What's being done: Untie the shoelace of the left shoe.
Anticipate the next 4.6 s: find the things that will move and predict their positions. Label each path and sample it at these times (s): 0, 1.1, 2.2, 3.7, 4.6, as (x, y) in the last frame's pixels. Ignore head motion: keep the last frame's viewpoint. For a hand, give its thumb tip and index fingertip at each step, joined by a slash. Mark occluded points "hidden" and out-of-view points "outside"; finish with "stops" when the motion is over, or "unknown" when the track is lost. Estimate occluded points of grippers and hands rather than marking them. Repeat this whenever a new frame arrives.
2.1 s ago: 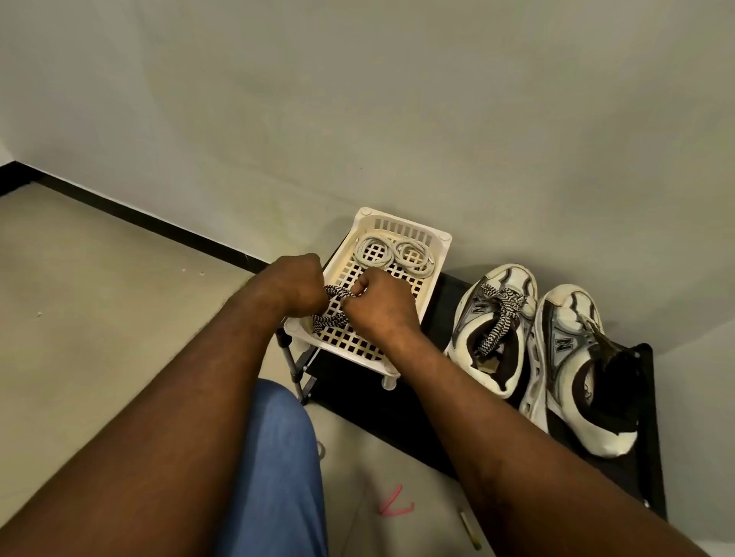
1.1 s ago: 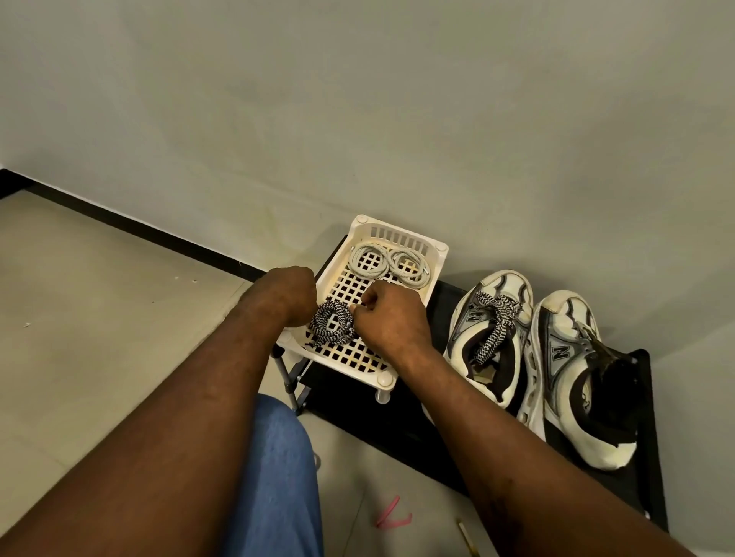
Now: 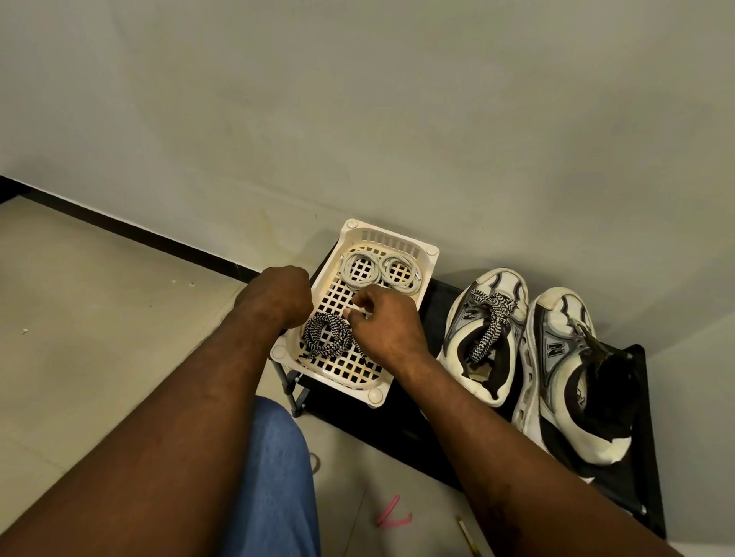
white-and-black sneaker with striped lace: (485, 335) (482, 356) (489, 358) stops
white-and-black sneaker without lace: (579, 374) (574, 394) (580, 398) stops
black-and-white striped shoelace: (494, 312) (494, 312) (499, 315) (519, 305) (525, 319)
left hand: (303, 306)/(303, 299) (474, 343)/(471, 313) (489, 317)/(495, 315) (502, 326)/(498, 316) (513, 319)/(521, 311)
right hand: (348, 309)/(354, 298) (543, 372)/(525, 351) (505, 325)/(509, 303) (548, 297)/(552, 302) (531, 312)/(543, 311)

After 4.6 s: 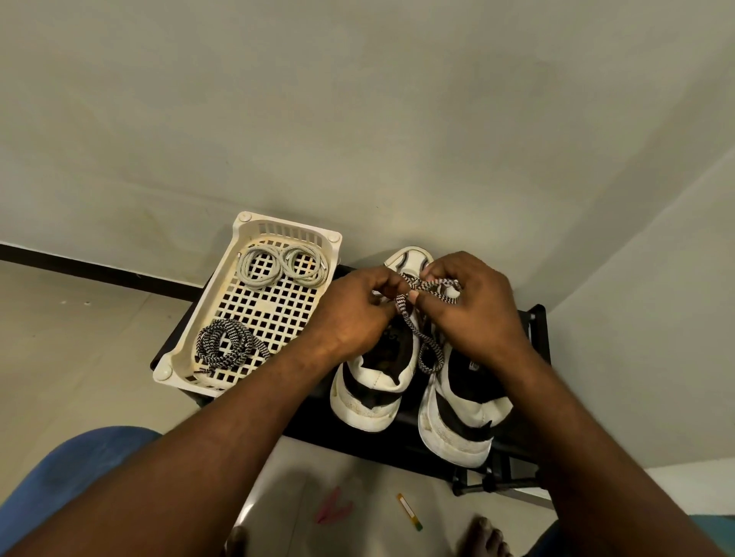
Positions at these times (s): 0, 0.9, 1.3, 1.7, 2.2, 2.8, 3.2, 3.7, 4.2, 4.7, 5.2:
black-and-white striped shoelace: (413, 296) (400, 292) (403, 288) (400, 308) (399, 304) (402, 301) (398, 296) (401, 286) (401, 294) (402, 297) (402, 300)
left hand: (401, 299)/(408, 289) (393, 299)/(397, 288) (396, 304)/(392, 299) (392, 304)/(398, 299) (399, 299)/(397, 299) (399, 298)/(399, 296) (390, 295)/(393, 289) (358, 271)/(361, 259) (343, 240)/(340, 247) (397, 299)/(402, 287) (396, 308)/(403, 289)
right hand: (414, 289)/(426, 287) (406, 275)/(407, 258) (412, 293)/(416, 301) (483, 241)/(482, 276) (404, 302)/(403, 299) (413, 301)/(412, 299) (405, 303)/(406, 292) (456, 256)/(451, 257) (453, 260)/(459, 256) (403, 299)/(405, 290) (405, 309)/(411, 291)

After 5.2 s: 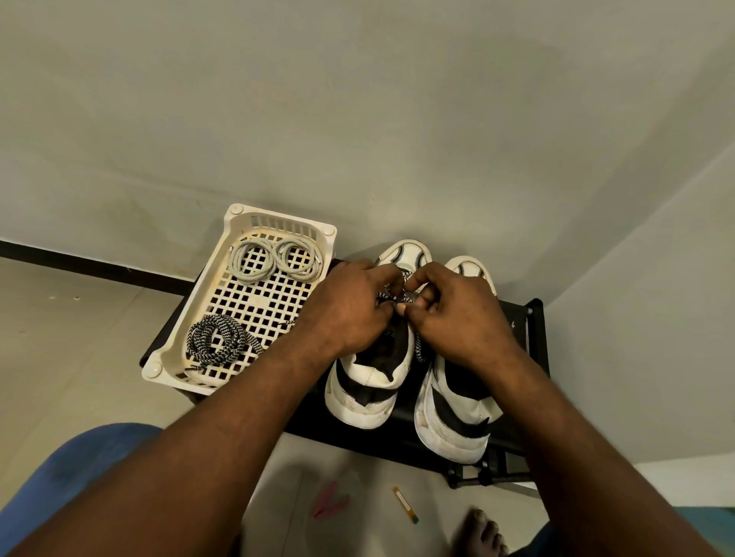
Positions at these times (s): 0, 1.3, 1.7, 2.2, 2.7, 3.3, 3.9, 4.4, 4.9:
black-and-white striped shoelace: (399, 294) (398, 283) (394, 289) (383, 282) (395, 280) stops
left hand: (393, 303)/(400, 284) (382, 274)/(384, 275) (397, 298)/(382, 289) (367, 248)/(365, 265) (390, 251)/(383, 280) (390, 269)/(379, 292) (390, 260)/(377, 289) (392, 284)/(367, 294) (380, 292)/(364, 303)
right hand: (401, 304)/(407, 286) (388, 315)/(410, 280) (386, 314)/(406, 282) (375, 315)/(407, 280) (377, 314)/(409, 280) (382, 313)/(411, 280) (377, 312)/(410, 278) (381, 312)/(412, 278) (391, 308)/(415, 278)

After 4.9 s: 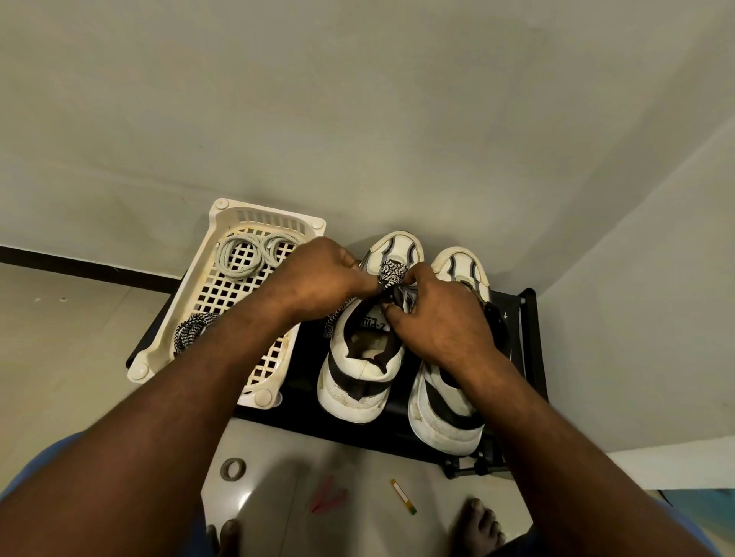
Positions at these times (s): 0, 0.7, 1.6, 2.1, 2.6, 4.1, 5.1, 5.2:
black-and-white striped shoelace: (387, 277) (381, 283) (378, 280) (393, 270) (392, 268) (407, 286) (393, 274) (393, 276)
left hand: (371, 287)/(355, 298) (379, 292)/(368, 273) (373, 289)/(364, 272) (367, 285)/(363, 267) (364, 283)/(358, 268) (371, 287)/(383, 266) (377, 304)/(390, 276) (372, 293)/(382, 283)
right hand: (382, 302)/(406, 271) (385, 295)/(390, 270) (389, 289)/(387, 284) (384, 276)/(392, 269) (418, 243)/(403, 250) (455, 246)/(467, 232) (416, 293)/(414, 275) (414, 292)/(413, 275)

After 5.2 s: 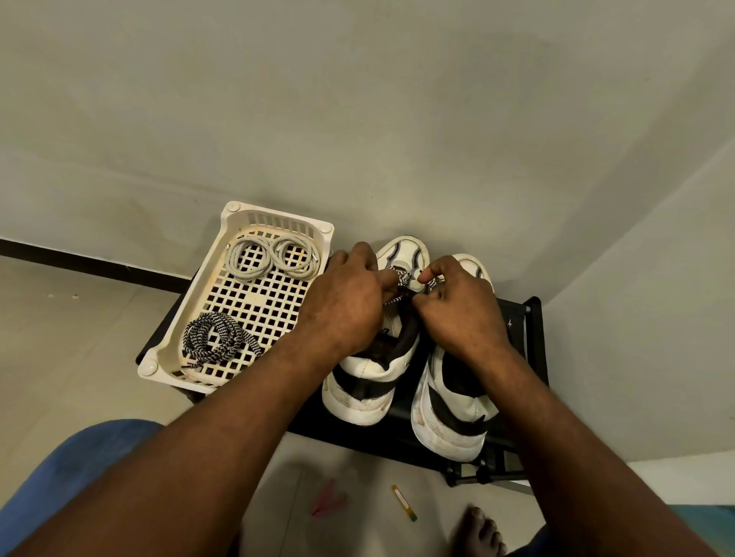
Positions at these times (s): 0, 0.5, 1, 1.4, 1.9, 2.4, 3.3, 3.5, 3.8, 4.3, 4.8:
black-and-white striped shoelace: (400, 280) (398, 275) (385, 282) (369, 281) (357, 281) (385, 283) (388, 283) (403, 271) (400, 281) (416, 285) (405, 276)
left hand: (379, 297)/(389, 287) (394, 302)/(392, 282) (383, 268)/(358, 288) (385, 252)/(352, 268) (352, 227)/(339, 252) (382, 286)/(368, 292) (378, 281)/(381, 281) (375, 279)/(378, 277) (377, 280)/(376, 284) (374, 279)/(373, 272) (383, 277)/(398, 255)
right hand: (420, 297)/(419, 280) (407, 297)/(412, 278) (411, 291)/(414, 274) (412, 292)/(416, 275) (410, 295)/(414, 276) (396, 295)/(398, 275) (391, 293)/(399, 282) (436, 250)/(442, 255) (389, 285)/(397, 272) (475, 233)/(482, 250) (401, 278)/(424, 263)

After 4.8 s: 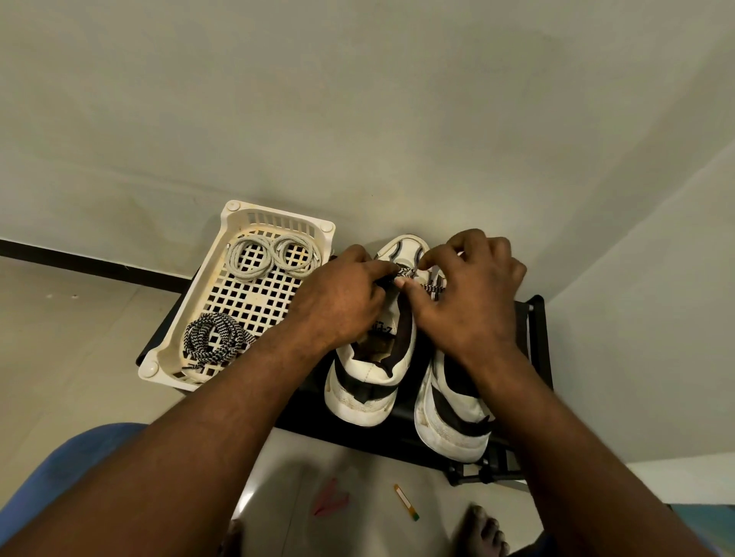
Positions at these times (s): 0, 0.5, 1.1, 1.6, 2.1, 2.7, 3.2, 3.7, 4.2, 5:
black-and-white striped shoelace: (407, 276) (407, 279) (396, 274) (386, 273) (381, 280) (377, 283) (383, 278) (385, 280) (390, 278) (403, 267)
left hand: (384, 277)/(400, 254) (383, 297)/(405, 263) (367, 290)/(377, 271) (389, 246)/(372, 263) (390, 278)/(349, 294) (355, 273)/(337, 280) (353, 288)/(344, 291) (378, 285)/(369, 284) (377, 280)/(379, 275) (376, 281)/(375, 280)
right hand: (403, 278)/(426, 262) (421, 292)/(425, 270) (425, 290)/(422, 276) (422, 284)/(424, 271) (419, 285)/(424, 272) (421, 285)/(422, 272) (421, 284)/(422, 270) (393, 295)/(397, 280) (393, 289)/(401, 281) (435, 243)/(433, 253)

